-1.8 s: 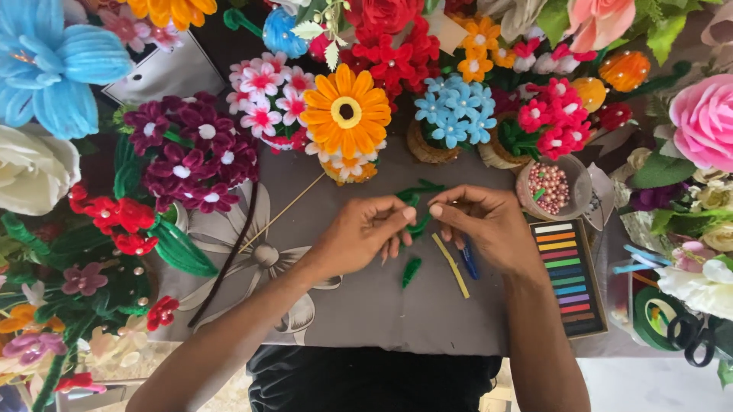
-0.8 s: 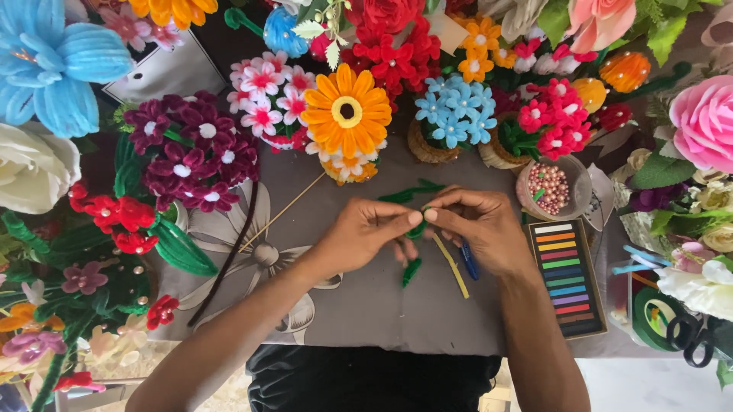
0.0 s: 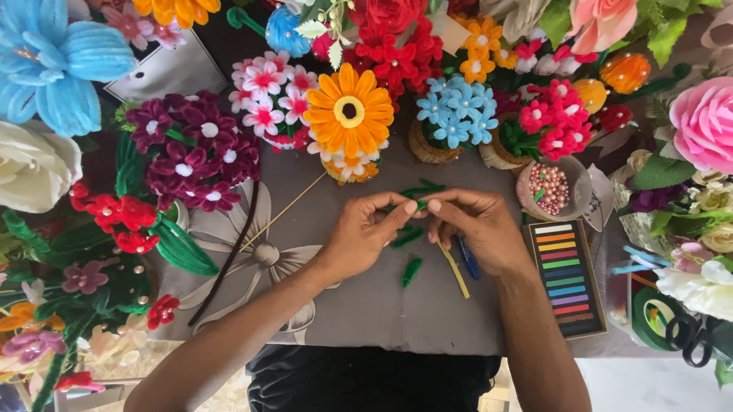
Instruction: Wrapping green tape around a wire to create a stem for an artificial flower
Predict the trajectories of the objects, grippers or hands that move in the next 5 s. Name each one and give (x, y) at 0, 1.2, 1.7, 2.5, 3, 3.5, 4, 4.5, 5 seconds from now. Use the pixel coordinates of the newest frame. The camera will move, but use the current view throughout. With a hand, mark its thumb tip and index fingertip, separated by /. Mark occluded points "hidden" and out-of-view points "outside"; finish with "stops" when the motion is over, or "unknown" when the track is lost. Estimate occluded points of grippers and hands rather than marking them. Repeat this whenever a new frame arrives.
green pipe cleaner piece: (420, 206) (418, 209) (416, 202) (415, 201) (401, 223) stops
green pipe cleaner piece: (421, 190) hidden hidden hidden hidden (416, 188) (402, 192) (405, 199) (404, 208)
left hand: (412, 207)/(415, 222) (411, 208)/(417, 217) (411, 213)/(416, 196) (405, 213)/(410, 212) (403, 227)/(404, 221) (407, 209)/(408, 192) (402, 200)/(410, 194) (402, 201)/(409, 199) (389, 192)/(396, 180)
right hand: (430, 205)/(421, 200) (424, 204)/(421, 201) (437, 197)/(434, 197) (435, 196)/(431, 197) (427, 195)/(424, 187) (434, 194)/(431, 192) (425, 207)/(413, 200) (423, 219)/(412, 214) (422, 226)/(409, 221)

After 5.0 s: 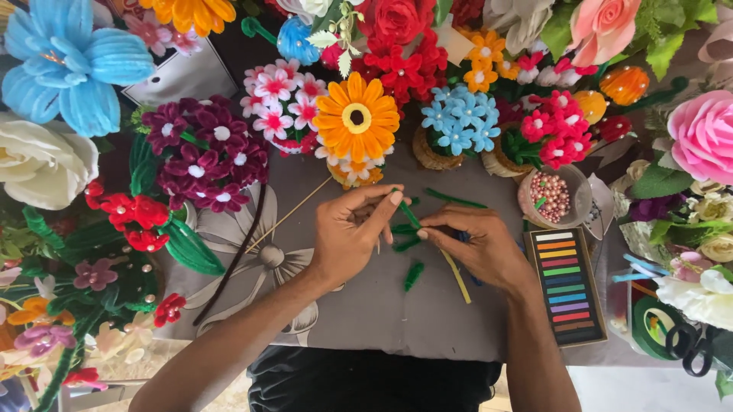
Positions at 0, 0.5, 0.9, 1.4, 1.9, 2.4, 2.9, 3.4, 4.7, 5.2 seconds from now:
green pipe cleaner piece: (408, 213) (407, 214) (416, 219) (422, 218) (424, 218) (424, 219) (425, 225) (424, 222) (424, 227) (425, 229)
left hand: (394, 197)/(400, 185) (403, 196)/(413, 188) (410, 208)/(414, 201) (419, 220)/(423, 215) (422, 228)/(426, 221) (416, 224)/(426, 217) (416, 229)/(428, 227) (418, 227)/(426, 224) (421, 233)/(424, 231) (423, 236)/(428, 230)
right hand: (425, 231)/(412, 226) (425, 227)/(411, 226) (432, 218)/(430, 210) (429, 217)/(433, 210) (428, 219)/(430, 217) (429, 218)/(430, 215) (430, 223)/(430, 226) (429, 220)/(428, 221) (430, 228)/(431, 229) (430, 230)/(428, 227)

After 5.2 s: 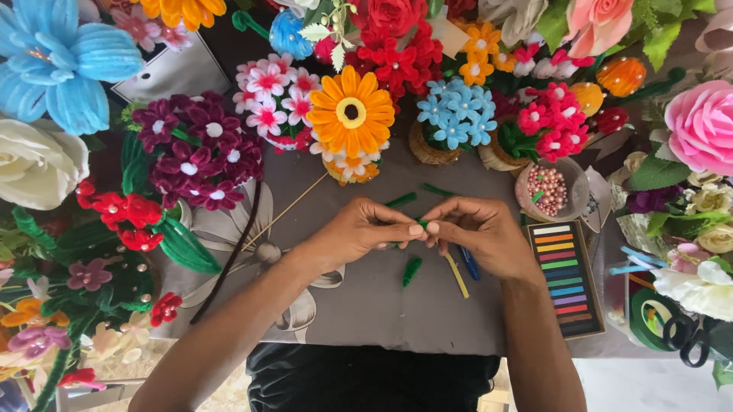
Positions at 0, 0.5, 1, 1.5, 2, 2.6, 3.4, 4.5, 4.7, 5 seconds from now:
green pipe cleaner piece: (423, 224) (415, 230) (420, 208) (420, 205) (418, 206) (411, 204) hidden hidden hidden hidden
green pipe cleaner piece: (439, 190) (439, 190) (439, 190) (439, 190) (439, 190) (447, 195) (431, 207) (417, 217) stops
left hand: (420, 232)/(425, 225) (418, 228)/(425, 223) (411, 216)/(424, 211) (409, 211)/(418, 214) (407, 208)/(410, 215) (397, 213)/(402, 216) (410, 204)/(419, 192) (407, 193)/(419, 189) (407, 200)/(409, 196) (405, 199)/(409, 198)
right hand: (428, 226)/(425, 223) (429, 222)/(424, 220) (436, 205)/(431, 204) (436, 201)/(434, 201) (438, 205)/(437, 203) (435, 195)/(444, 186) (419, 206)/(417, 200) (434, 210)/(435, 205) (429, 210)/(430, 195) (429, 210)/(426, 190)

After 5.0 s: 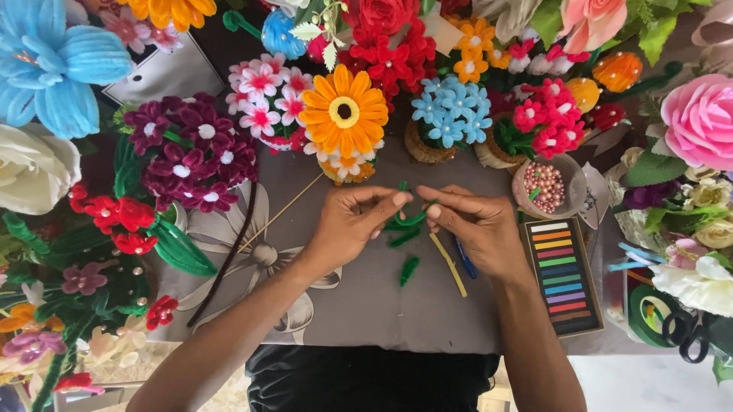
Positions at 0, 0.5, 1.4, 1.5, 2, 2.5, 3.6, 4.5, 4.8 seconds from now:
green pipe cleaner piece: (412, 220) (417, 218) (415, 234) (415, 234) (409, 237) (411, 211) (414, 205) (418, 204) (411, 201)
left hand: (401, 199)/(405, 197) (412, 220)/(417, 219) (417, 237)/(422, 235) (416, 240)/(421, 238) (412, 233)/(417, 227) (416, 223)/(416, 198) (404, 218)/(408, 212) (409, 219)/(409, 207) (409, 217)/(406, 206)
right hand: (426, 209)/(422, 188) (422, 217)/(426, 212) (426, 231)/(423, 225) (425, 233)/(422, 226) (424, 224)/(421, 224) (430, 203)/(429, 202) (432, 201)/(431, 201) (417, 221)/(414, 215) (422, 217)/(410, 211)

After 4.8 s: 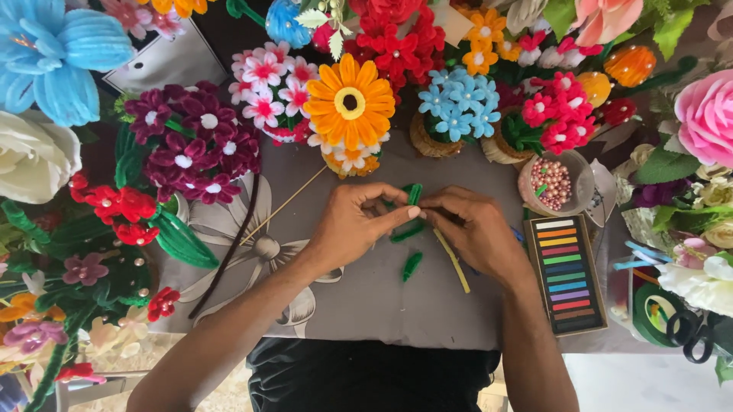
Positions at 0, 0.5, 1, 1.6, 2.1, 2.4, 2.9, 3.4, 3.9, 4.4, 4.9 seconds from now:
green pipe cleaner piece: (415, 196) (411, 191) (407, 186) (403, 186) (408, 186) (410, 191) (415, 202) (413, 200) (416, 198) (413, 195) (409, 190)
right hand: (425, 212)/(413, 206) (432, 202)/(419, 194) (431, 202)/(425, 186) (424, 210)/(421, 204) (433, 201)/(432, 198) (440, 196)/(436, 193) (435, 204)/(431, 203) (439, 203)/(437, 199) (436, 205)/(436, 204) (436, 208)/(434, 203) (430, 210)/(430, 209)

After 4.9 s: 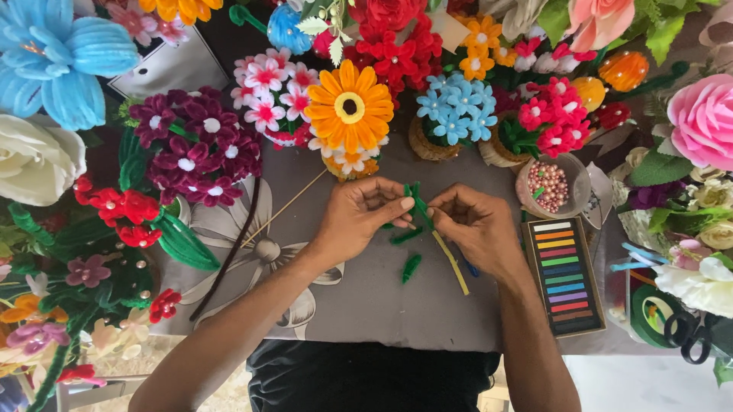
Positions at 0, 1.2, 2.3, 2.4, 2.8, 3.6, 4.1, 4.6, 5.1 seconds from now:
green pipe cleaner piece: (420, 206) (417, 209) (420, 203) (423, 201) (409, 203) (403, 200) stops
left hand: (411, 203)/(411, 196) (409, 196)/(409, 189) (406, 202)/(415, 199) (407, 207)/(413, 206) (401, 208)/(404, 209) (394, 216)/(395, 205) (402, 215)/(400, 204) (398, 223)/(397, 213) (394, 239)/(393, 230)
right hand: (430, 212)/(430, 211) (426, 219)/(424, 216) (432, 205)/(428, 206) (427, 210)/(426, 189) (421, 210)/(414, 203) (415, 213)/(406, 210) (419, 211)/(412, 205) (419, 207)/(415, 203) (412, 226)/(404, 224)

